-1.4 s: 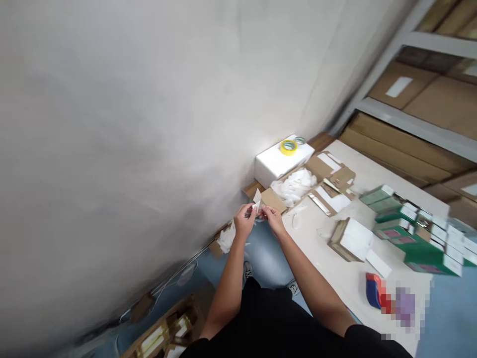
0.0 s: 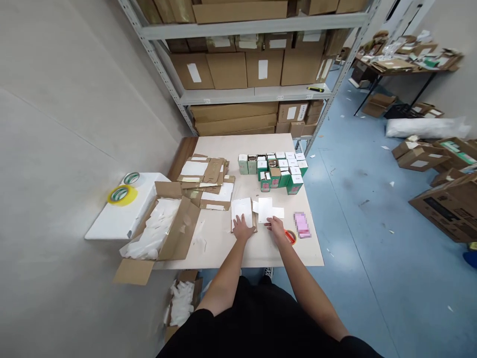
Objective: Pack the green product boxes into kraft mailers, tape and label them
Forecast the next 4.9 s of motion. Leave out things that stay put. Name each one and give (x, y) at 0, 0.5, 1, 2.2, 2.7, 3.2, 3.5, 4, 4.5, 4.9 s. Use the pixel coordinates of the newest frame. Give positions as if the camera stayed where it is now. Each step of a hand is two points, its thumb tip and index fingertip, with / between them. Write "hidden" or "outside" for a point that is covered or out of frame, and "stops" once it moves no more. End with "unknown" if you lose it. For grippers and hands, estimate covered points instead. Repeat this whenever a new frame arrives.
kraft mailer box: (244, 214) (232, 224) (220, 222) (219, 222) (219, 222) (219, 222) (219, 222) (218, 222) (223, 227) (211, 227)
white shipping label: (265, 210) (245, 209) (232, 215) (216, 224) (217, 223) (218, 224) (218, 224) (218, 221) (224, 224) hidden
left hand: (253, 228)/(243, 216) (230, 236)/(228, 228) (212, 226)/(214, 224) (213, 233)/(214, 236) (212, 234)/(213, 238) (212, 235)/(213, 238) (212, 235)/(212, 237) (221, 235)/(220, 224) (225, 238)/(226, 229) (210, 237)/(209, 230)
right hand: (267, 219)/(270, 222) (246, 217)/(251, 219) (232, 224)/(236, 225) (217, 232)/(219, 234) (221, 234)/(223, 231) (222, 234)/(224, 232) (222, 235)/(225, 233) (230, 233)/(235, 227) (233, 240)/(235, 239) (221, 237)/(227, 229)

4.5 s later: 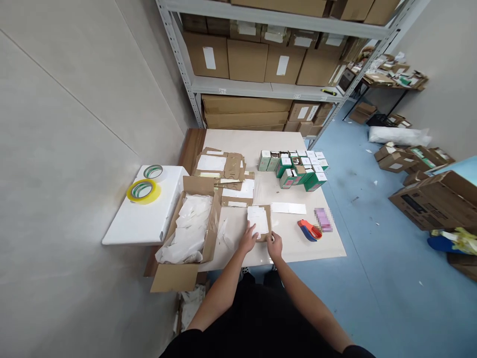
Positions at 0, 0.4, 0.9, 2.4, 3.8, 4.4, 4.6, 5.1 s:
kraft mailer box: (259, 223) (246, 223) (262, 211) outside hidden hidden hidden hidden
left hand: (259, 233)/(256, 224) (245, 234)/(239, 226) (262, 227)/(250, 215) outside outside (297, 217)/(287, 208) (301, 214)/(293, 207) (294, 215)/(291, 216)
right hand: (269, 235)/(269, 234) (256, 232)/(258, 224) (273, 223)/(271, 212) outside (258, 332)/(243, 318) (313, 214)/(305, 200) (319, 211)/(313, 202) (307, 235)/(309, 233)

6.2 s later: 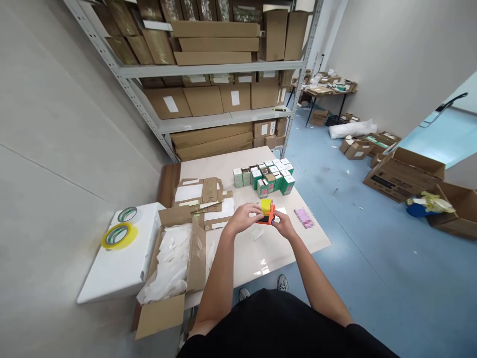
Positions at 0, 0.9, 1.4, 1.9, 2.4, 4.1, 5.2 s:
orange and blue tape dispenser: (266, 211) (259, 213) (219, 217) (143, 255) (128, 270) (121, 263) (121, 263)
green product box: (262, 188) (262, 188) (262, 188) (262, 188) (262, 188) (261, 189) (248, 207)
left hand: (263, 216)/(265, 217) (246, 207)/(245, 195) (166, 232)/(154, 222) (66, 333)/(54, 325) (85, 311)/(83, 301) (263, 189)/(260, 182) (246, 209)/(246, 202)
right hand: (268, 220)/(267, 217) (261, 220)/(261, 218) (217, 228)/(219, 223) (142, 267)/(140, 263) (133, 272)/(126, 264) (271, 190)/(270, 184) (254, 207)/(249, 202)

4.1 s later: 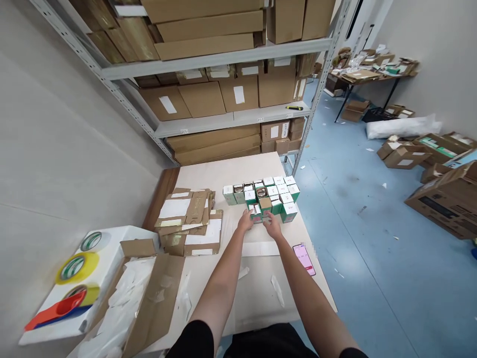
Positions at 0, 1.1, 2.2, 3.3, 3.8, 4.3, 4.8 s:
green product box: (256, 214) (232, 241) (219, 267) (219, 267) (225, 271) stops
left hand: (255, 220)/(253, 209) (224, 250)/(227, 239) (228, 269)/(234, 257) (257, 268)/(260, 258) (220, 272)/(219, 259) (209, 277)/(212, 261) (219, 287)/(217, 265)
right hand: (265, 221)/(265, 212) (236, 247)/(232, 237) (255, 268)/(255, 254) (306, 252)/(309, 246) (247, 272)/(248, 259) (221, 280)/(220, 269) (229, 272)/(231, 262)

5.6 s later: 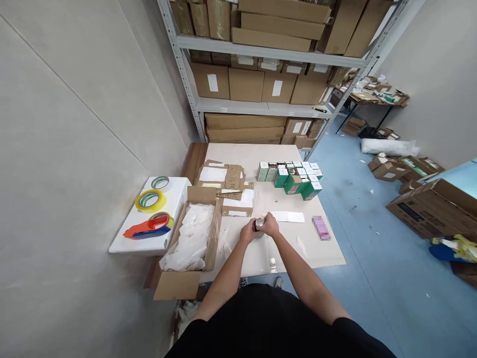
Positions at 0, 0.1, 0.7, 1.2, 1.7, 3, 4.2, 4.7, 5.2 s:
pink tumbler with steel lid: (259, 225) (261, 220) (275, 203) (278, 205) (274, 199) (278, 197) (267, 211) (261, 218) (262, 226)
left hand: (261, 234)/(257, 220) (261, 233)/(257, 220) (257, 214)/(251, 198) (285, 197)/(267, 174) (285, 192)/(260, 169) (285, 191)/(261, 171) (268, 208)/(265, 191) (265, 219)/(262, 207) (266, 231)/(262, 221)
right hand: (258, 226)/(263, 220) (263, 220)/(268, 214) (276, 191)/(274, 183) (285, 207)/(278, 190) (279, 216)/(282, 187) (276, 215)/(287, 187) (270, 223)/(271, 207) (266, 222)/(268, 224) (266, 218)/(269, 223)

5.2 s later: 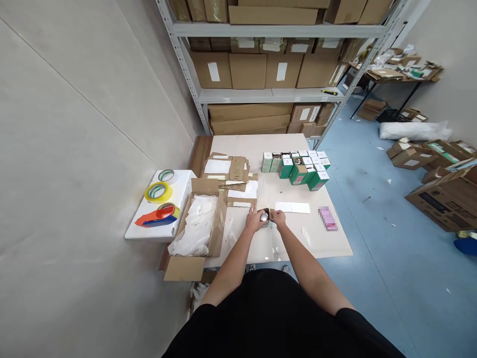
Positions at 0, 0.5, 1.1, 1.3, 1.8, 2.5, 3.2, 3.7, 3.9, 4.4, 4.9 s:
orange and blue tape dispenser: (159, 216) (159, 216) (159, 216) (159, 216) (159, 216) (164, 212) (269, 195) (306, 223) (313, 230) (318, 234) (318, 234)
green product box: (264, 219) (262, 217) (254, 214) (251, 214) (255, 212) stops
left hand: (268, 222)/(265, 211) (261, 216)/(258, 210) (252, 213)/(250, 206) (248, 211)/(245, 205) (193, 211)/(190, 204) (132, 256)/(130, 249) (219, 197)/(217, 193) (268, 204)/(264, 201) (271, 209)/(266, 206) (283, 201)/(278, 197) (251, 199)/(247, 193)

